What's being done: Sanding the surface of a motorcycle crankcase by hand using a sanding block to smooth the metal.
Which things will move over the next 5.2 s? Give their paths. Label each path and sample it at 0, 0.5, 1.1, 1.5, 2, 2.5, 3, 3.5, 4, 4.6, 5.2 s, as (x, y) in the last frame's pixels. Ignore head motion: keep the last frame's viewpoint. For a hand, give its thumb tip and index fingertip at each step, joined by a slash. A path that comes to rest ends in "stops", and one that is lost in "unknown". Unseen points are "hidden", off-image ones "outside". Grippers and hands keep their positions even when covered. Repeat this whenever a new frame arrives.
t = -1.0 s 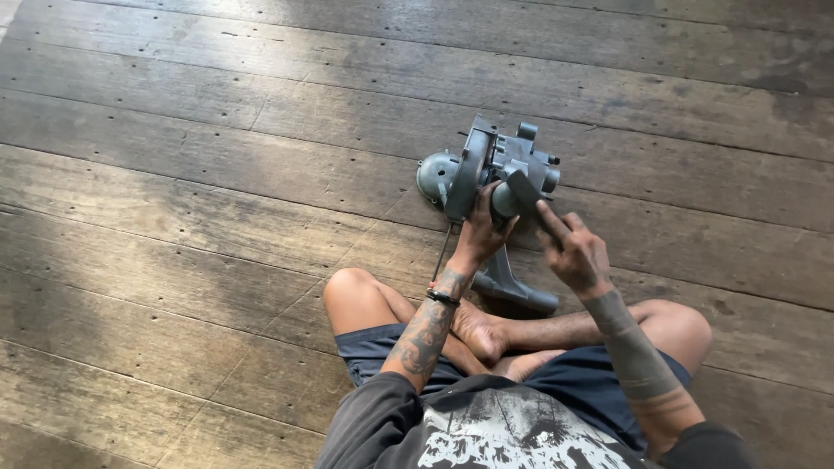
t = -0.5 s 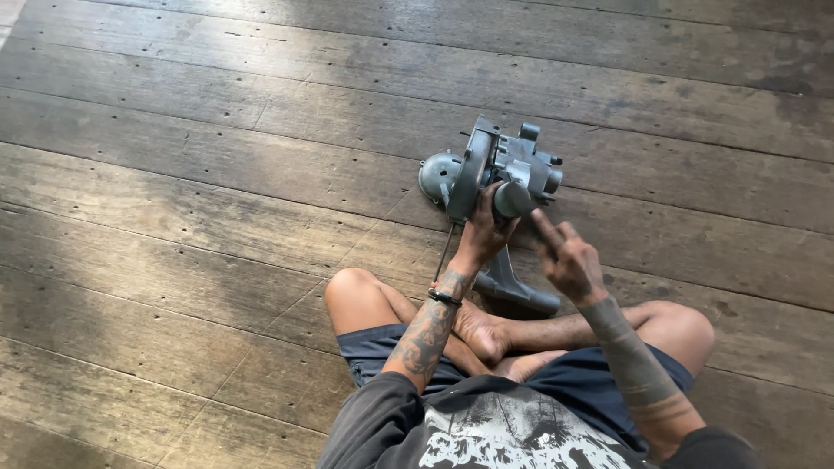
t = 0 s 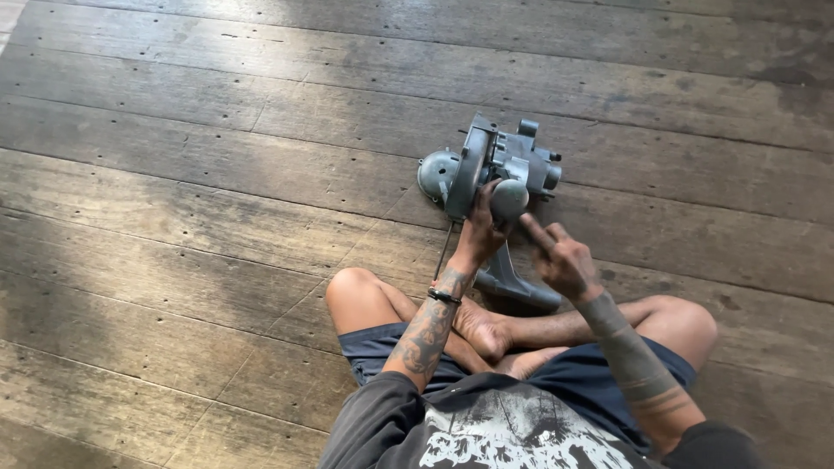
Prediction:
long dark sanding block: (532, 234) (531, 231) (539, 207) (534, 212) (535, 204) (528, 205) (526, 184) (522, 183) (563, 241) (532, 210) (515, 183)
right hand: (532, 248)/(523, 219) (538, 242)/(529, 208) (543, 236)/(538, 201) (544, 237)/(542, 199) (543, 224)/(543, 187) (541, 219)/(540, 190) (549, 201)/(537, 169) (547, 199)/(534, 167) (568, 263)/(562, 229) (541, 239)/(537, 203) (526, 211)/(520, 177)

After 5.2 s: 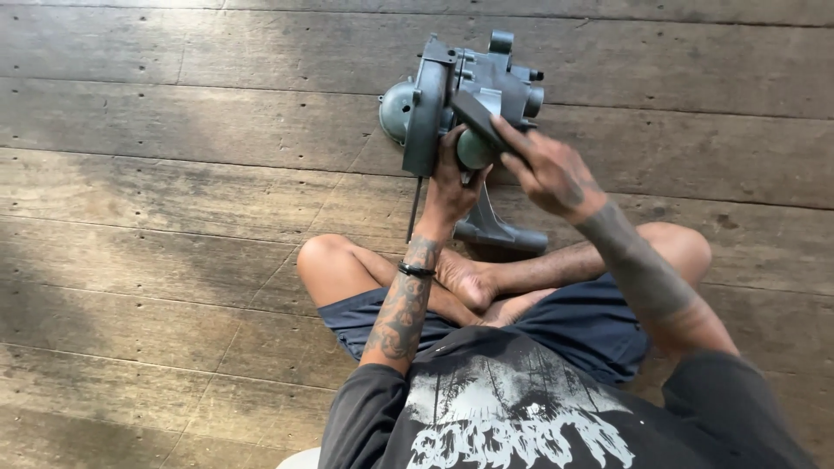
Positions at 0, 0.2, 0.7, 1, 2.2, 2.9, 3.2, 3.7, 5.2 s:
long dark sanding block: (491, 129) (529, 201) (497, 99) (525, 210) (511, 180) (509, 177) (631, 263) outside (605, 63)
grey metal motorcycle crankcase: (467, 116) (464, 116) (462, 113) (459, 108) (460, 108) (457, 120) (456, 115) (456, 118) (472, 89)
left hand: (493, 165)/(466, 128) (495, 166)/(467, 123) (489, 159)/(465, 119) (495, 159)/(467, 118) (496, 161)/(470, 117) (497, 149)/(471, 106) (499, 137)/(469, 96) (511, 132)/(476, 92) (516, 150)/(480, 103)
right hand: (508, 163)/(497, 120) (537, 225)/(532, 183) (506, 138)/(502, 90) (526, 234)/(526, 194) (510, 215)/(515, 171) (517, 210)/(516, 164) (638, 270)/(637, 239) outside (580, 91)/(531, 99)

